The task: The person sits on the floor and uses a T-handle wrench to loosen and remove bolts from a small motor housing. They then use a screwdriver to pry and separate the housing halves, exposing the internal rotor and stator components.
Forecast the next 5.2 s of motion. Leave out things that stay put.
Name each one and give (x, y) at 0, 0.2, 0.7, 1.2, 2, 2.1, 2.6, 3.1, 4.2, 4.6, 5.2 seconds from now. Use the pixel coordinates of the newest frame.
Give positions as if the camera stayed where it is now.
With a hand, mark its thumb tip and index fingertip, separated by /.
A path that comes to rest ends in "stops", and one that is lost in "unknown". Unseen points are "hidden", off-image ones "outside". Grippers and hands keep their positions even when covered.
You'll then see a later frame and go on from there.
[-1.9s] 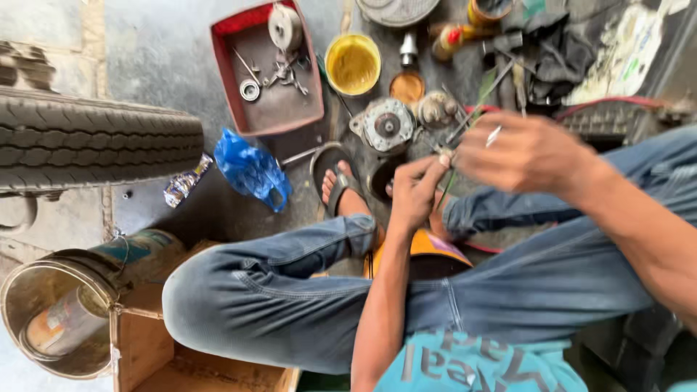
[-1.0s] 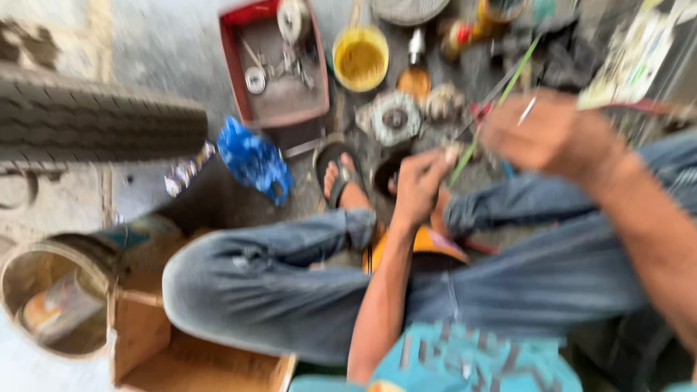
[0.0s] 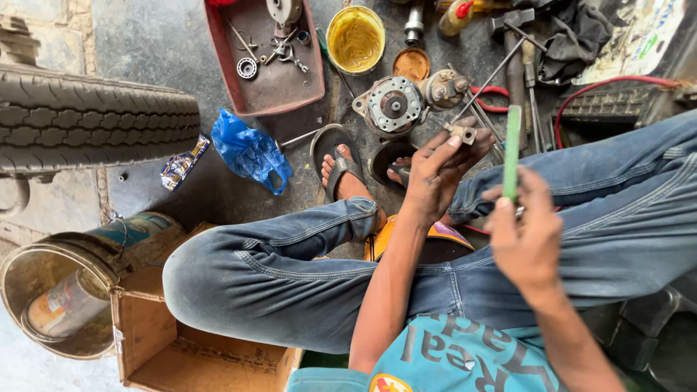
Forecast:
green hacksaw blade: (512, 158) (483, 157) (475, 155) (479, 138) (472, 142) (472, 162) (478, 127) (464, 149) (470, 149) (469, 155) (469, 124)
left hand: (453, 140)/(470, 122) (455, 134)/(476, 120) (459, 136)/(481, 124) (461, 136)/(486, 127) (460, 135)/(485, 127) (459, 136)/(485, 129) (461, 136)/(488, 132) (453, 136)/(478, 130) (453, 135)/(477, 130) (456, 134)/(482, 126) (458, 134)/(482, 126)
right hand: (504, 194)/(515, 162) (484, 200)/(496, 165) (492, 208)/(486, 169) (491, 201)/(488, 164) (474, 204)/(481, 168) (476, 206)/(481, 170) (472, 199)/(482, 164) (464, 204)/(474, 170) (469, 209)/(473, 167) (473, 210)/(480, 167) (476, 202)/(482, 161)

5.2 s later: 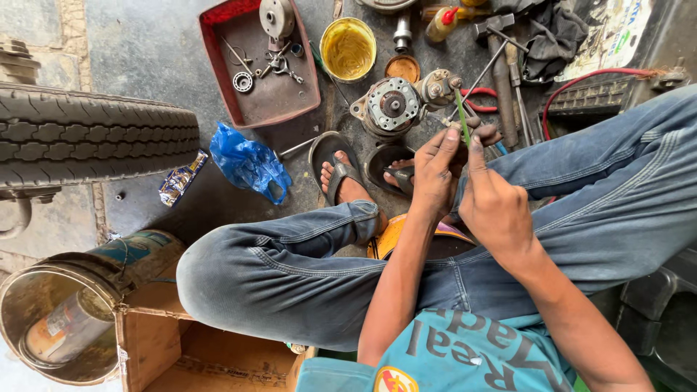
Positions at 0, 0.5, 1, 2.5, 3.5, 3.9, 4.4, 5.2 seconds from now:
green hacksaw blade: (463, 120) (469, 147) (473, 120) (467, 142) (477, 134) (530, 157) (491, 127) (476, 139)
left hand: (453, 131)/(475, 122) (451, 130)/(473, 119) (453, 129)/(477, 120) (453, 132)/(470, 116) (457, 130)/(478, 117) (456, 131)/(472, 114) (455, 130)/(471, 121) (450, 132)/(460, 126)
right hand: (475, 195)/(478, 153) (478, 193)/(480, 150) (482, 197)/(485, 150) (474, 196)/(477, 149) (483, 195)/(487, 151) (539, 171)/(536, 148) (531, 135)/(518, 118) (500, 151)/(492, 137)

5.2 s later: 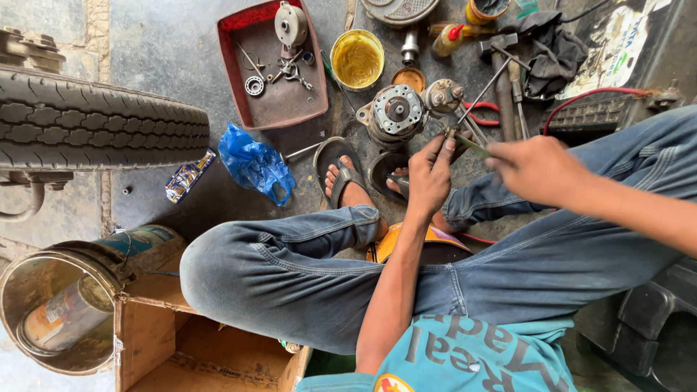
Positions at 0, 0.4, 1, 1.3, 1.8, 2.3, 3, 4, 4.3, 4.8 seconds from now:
green hacksaw blade: (477, 149) (557, 129) (468, 152) (480, 111) (505, 85) (492, 102) (482, 110) (496, 81) (489, 98) (479, 91)
left hand: (452, 141)/(462, 136) (453, 142)/(467, 135) (445, 142)/(466, 138) (447, 134)/(462, 144) (451, 137)/(462, 148) (459, 135)/(469, 148) (456, 141)/(461, 153) (456, 139)/(465, 150) stops
right hand: (500, 161)/(493, 147) (509, 151)/(501, 134) (512, 136)/(482, 133) (498, 149)/(476, 142) (498, 138)/(478, 131) (492, 148)/(476, 141) (495, 150)/(473, 140) (498, 135)/(473, 123) (493, 137)/(476, 134) (497, 138)/(479, 135)

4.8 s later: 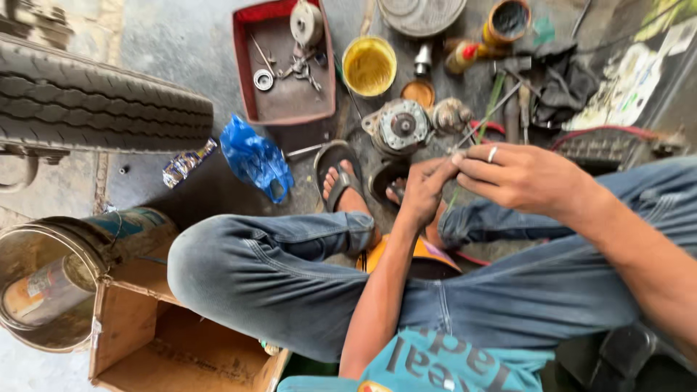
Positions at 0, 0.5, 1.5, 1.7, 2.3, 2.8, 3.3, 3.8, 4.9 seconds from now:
green hacksaw blade: (485, 118) (495, 119) (504, 116) (512, 105) (488, 130) (510, 118) (504, 107) (496, 122) (446, 104)
left hand: (455, 160)/(466, 166) (457, 160)/(463, 168) (457, 162)/(463, 169) (456, 161)/(458, 173) (460, 160)/(457, 176) (462, 160)/(464, 171) (458, 161)/(462, 175) (456, 156)/(464, 161) (419, 147)/(375, 102)
right hand: (497, 165)/(480, 161) (492, 162)/(475, 153) (497, 158)/(486, 157) (496, 167)/(482, 161) (504, 160)/(491, 157) (508, 155)/(489, 145) (498, 157)/(478, 146) (507, 165)/(479, 153) (440, 117)/(427, 113)

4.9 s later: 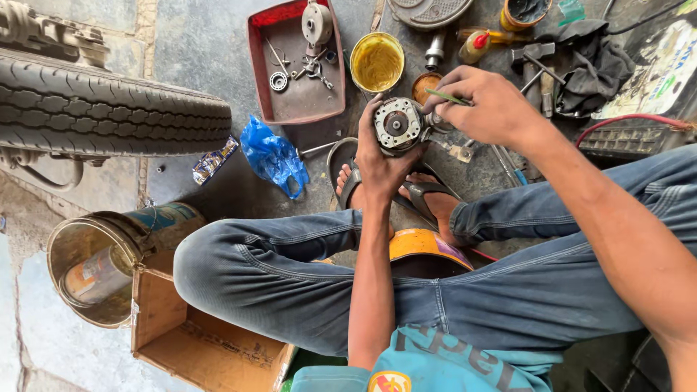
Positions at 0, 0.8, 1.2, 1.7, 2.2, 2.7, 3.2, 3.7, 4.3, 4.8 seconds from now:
green hacksaw blade: (449, 98) (453, 98) (466, 92) (569, 58) (503, 84) (494, 89) (484, 134) (476, 171) stops
starter motor with solenoid: (401, 123) (405, 123) (405, 122) (416, 123) (418, 121) (420, 119) (422, 122) (423, 126) (409, 121) (414, 121)
small metal terminal lug: (462, 154) (462, 154) (462, 154) (462, 154) (462, 154) (462, 154) (462, 154) (467, 140) (450, 128) (447, 116)
left hand: (424, 143)/(376, 99) (431, 144)/(379, 101) (435, 144)/(373, 95) (407, 154)/(424, 109) (412, 152)/(427, 112) (419, 149)/(427, 115) (443, 150)/(426, 102) (456, 144)/(451, 130) (448, 141)/(444, 136) (453, 134)/(443, 131)
right hand: (442, 112)/(430, 108) (444, 118)/(434, 106) (454, 112)/(446, 73) (524, 67)/(521, 54) (501, 98)/(511, 91) (499, 105)/(508, 96) (480, 142)/(489, 132) (482, 145)/(475, 130) (471, 123)/(470, 116) (466, 106)/(473, 106)

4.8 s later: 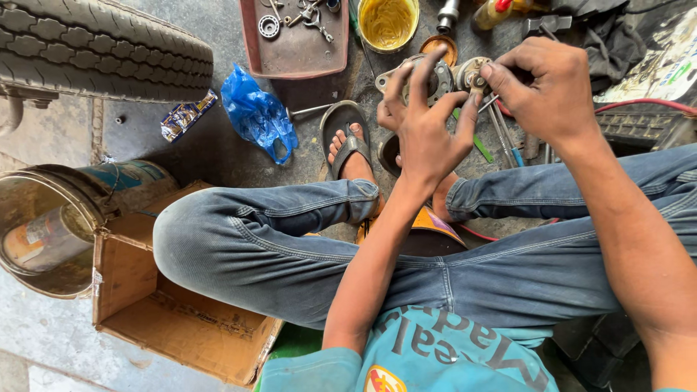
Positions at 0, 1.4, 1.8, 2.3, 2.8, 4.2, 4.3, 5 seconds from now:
starter motor with solenoid: (436, 83) (419, 70) stops
small metal terminal lug: (477, 79) (489, 113) (489, 113) (489, 113) (489, 113) (489, 113) (485, 110) (453, 95)
left hand: (476, 101)/(465, 97) (458, 126)/(456, 117) (327, 108)/(353, 96) (356, 96)/(360, 89) (396, 114)/(409, 118) outside outside outside
right hand: (490, 72)/(496, 73) (542, 114)/(534, 98) (533, 151)/(530, 135) (533, 164)/(524, 142) unknown

